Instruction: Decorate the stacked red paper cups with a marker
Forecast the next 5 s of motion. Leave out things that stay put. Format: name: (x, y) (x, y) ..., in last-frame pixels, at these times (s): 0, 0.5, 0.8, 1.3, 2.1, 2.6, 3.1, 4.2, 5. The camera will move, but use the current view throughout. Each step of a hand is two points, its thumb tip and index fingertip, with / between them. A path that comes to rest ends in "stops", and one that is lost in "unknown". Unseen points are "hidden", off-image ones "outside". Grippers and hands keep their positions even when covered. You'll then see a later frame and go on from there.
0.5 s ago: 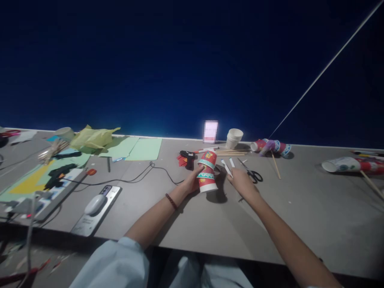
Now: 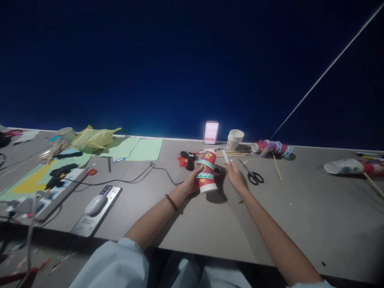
white marker with blue end: (226, 158) (226, 159) (225, 160) (228, 160) (225, 162) (225, 162) (222, 163) (242, 160) (231, 177)
right hand: (228, 164)/(224, 165) (226, 166)/(222, 166) (226, 167)/(222, 166) (228, 165)/(223, 164) (225, 167)/(222, 171) (226, 166)/(222, 167) (224, 169)/(221, 172) (239, 163)/(233, 163) (220, 175)/(220, 175)

